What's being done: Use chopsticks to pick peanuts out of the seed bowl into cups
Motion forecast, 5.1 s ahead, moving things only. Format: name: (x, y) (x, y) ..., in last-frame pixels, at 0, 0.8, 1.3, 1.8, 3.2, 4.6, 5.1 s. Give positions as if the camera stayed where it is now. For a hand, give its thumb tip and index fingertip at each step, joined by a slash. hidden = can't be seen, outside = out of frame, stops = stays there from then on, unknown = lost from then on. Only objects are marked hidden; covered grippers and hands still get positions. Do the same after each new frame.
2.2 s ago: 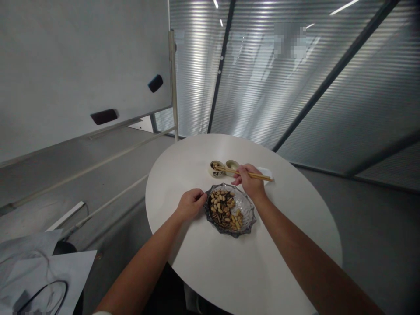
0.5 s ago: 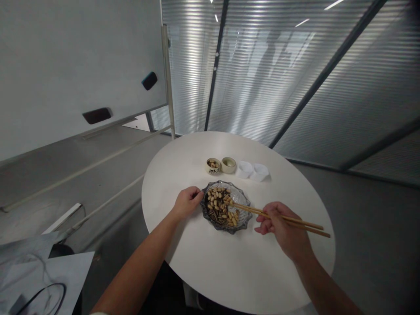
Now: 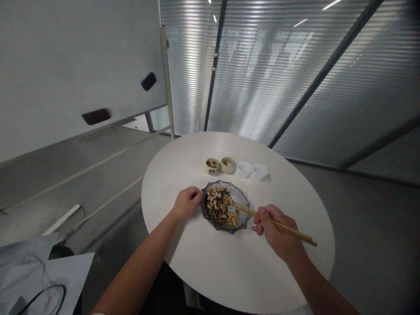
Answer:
pair of wooden chopsticks: (272, 222) (252, 171) (245, 168) (285, 230) (288, 204) (293, 223) (282, 222)
peanut: (231, 203) (218, 163) hidden hidden hidden hidden hidden
right hand: (260, 207)/(260, 220) (248, 162)/(245, 169) (237, 161)/(238, 167) (270, 217)/(269, 227) (283, 192)/(279, 199) (275, 210)/(276, 221) (266, 210)/(267, 223)

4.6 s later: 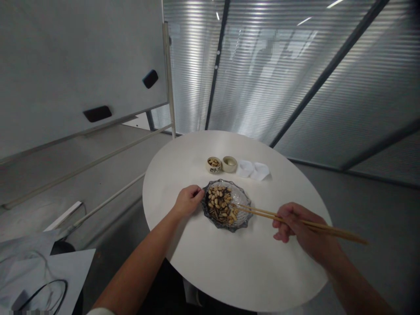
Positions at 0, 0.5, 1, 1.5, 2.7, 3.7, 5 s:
pair of wooden chopsticks: (295, 221) (284, 220) (284, 200) (246, 164) (277, 215) (281, 194) (287, 220)
peanut: hidden hidden (231, 182) (216, 161) hidden hidden hidden
right hand: (278, 208)/(278, 219) (268, 208)/(268, 222) (274, 187)/(272, 196) (239, 155)/(240, 163) (265, 204)/(263, 213) (275, 182)/(270, 189) (276, 208)/(272, 216)

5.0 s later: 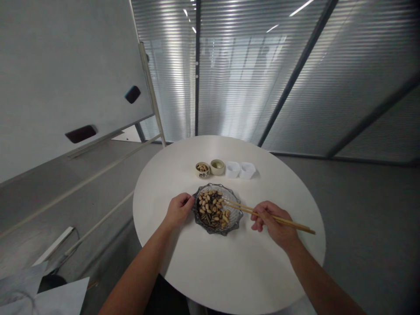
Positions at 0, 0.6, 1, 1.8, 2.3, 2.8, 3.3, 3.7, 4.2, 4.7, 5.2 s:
pair of wooden chopsticks: (268, 216) (267, 224) (261, 195) (242, 178) (278, 219) (274, 225) (282, 210) (246, 174) (236, 171) (270, 209) (270, 222)
peanut: hidden (225, 204) (218, 178) hidden hidden hidden hidden hidden hidden hidden hidden
peanut: hidden hidden hidden hidden hidden (228, 218) (226, 199) (211, 171) hidden hidden hidden
right hand: (257, 206)/(256, 214) (256, 212)/(254, 223) (255, 184)/(252, 191) (233, 171)/(233, 179) (261, 207)/(263, 220) (256, 214)/(262, 230) (271, 195)/(269, 206) (241, 165)/(240, 172) (231, 163)/(231, 170) (256, 200)/(258, 211) (252, 211)/(260, 227)

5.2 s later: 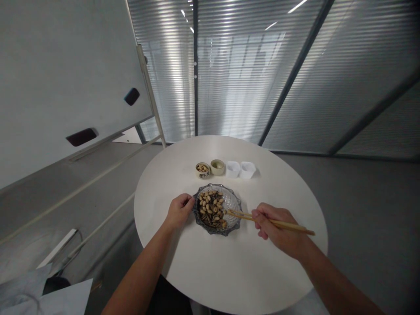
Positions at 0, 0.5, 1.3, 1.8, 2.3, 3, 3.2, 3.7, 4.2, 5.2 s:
pair of wooden chopsticks: (269, 222) (267, 198) (234, 170) (273, 217) (270, 222) (275, 215) (261, 189) (227, 168) (246, 183) (270, 224)
peanut: (229, 212) (221, 183) hidden hidden hidden hidden hidden hidden hidden hidden
peanut: hidden hidden hidden hidden (223, 211) (225, 197) (216, 178) hidden hidden hidden
right hand: (251, 211)/(260, 227) (255, 186)/(253, 197) (227, 163)/(227, 170) (261, 205)/(260, 216) (255, 212)/(258, 225) (261, 200)/(260, 212) (249, 178)/(248, 187) (219, 160)/(219, 167) (239, 176)/(238, 183) (254, 214)/(259, 229)

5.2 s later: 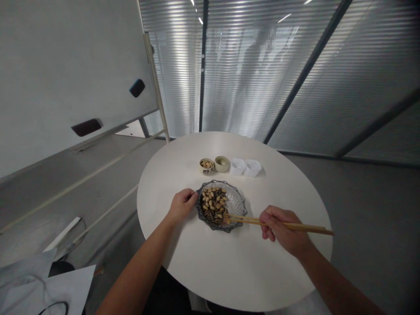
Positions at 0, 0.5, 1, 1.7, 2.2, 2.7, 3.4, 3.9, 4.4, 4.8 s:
pair of wooden chopsticks: (278, 224) (276, 195) (237, 161) (250, 168) (284, 224) (287, 221) (279, 216) (272, 218) (284, 209) (246, 164)
peanut: (227, 218) (227, 186) (210, 162) hidden hidden hidden hidden hidden hidden hidden
peanut: hidden hidden hidden hidden hidden hidden hidden (228, 205) (231, 195) (213, 162)
right hand: (261, 212)/(265, 228) (262, 184)/(261, 192) (227, 153)/(229, 161) (241, 159)/(241, 168) (270, 214)/(270, 227) (268, 213)/(270, 224) (262, 212)/(266, 220) (255, 212)/(260, 222) (268, 195)/(267, 206) (235, 154)/(234, 164)

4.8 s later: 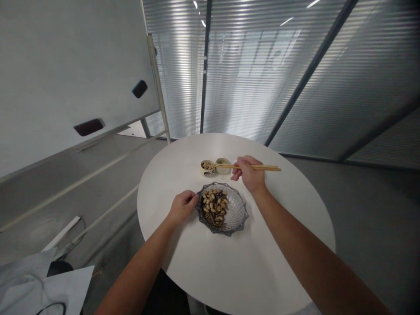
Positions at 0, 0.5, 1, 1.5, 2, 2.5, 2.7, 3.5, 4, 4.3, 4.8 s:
pair of wooden chopsticks: (247, 167) (236, 165) (267, 185) (280, 230) (270, 222) (268, 222) (268, 221) (276, 216) (273, 215) (280, 215) (259, 165)
peanut: hidden hidden hidden hidden hidden hidden hidden hidden (227, 203) (227, 201) (225, 162)
right hand: (237, 157)/(236, 166) (228, 158)/(228, 164) (255, 176)/(250, 178) (268, 221)/(262, 223) (258, 214)/(255, 219) (260, 213)/(255, 218) (261, 212)/(257, 217) (268, 205)/(262, 211) (261, 204)/(259, 212) (274, 201)/(266, 209) (256, 153)/(253, 162)

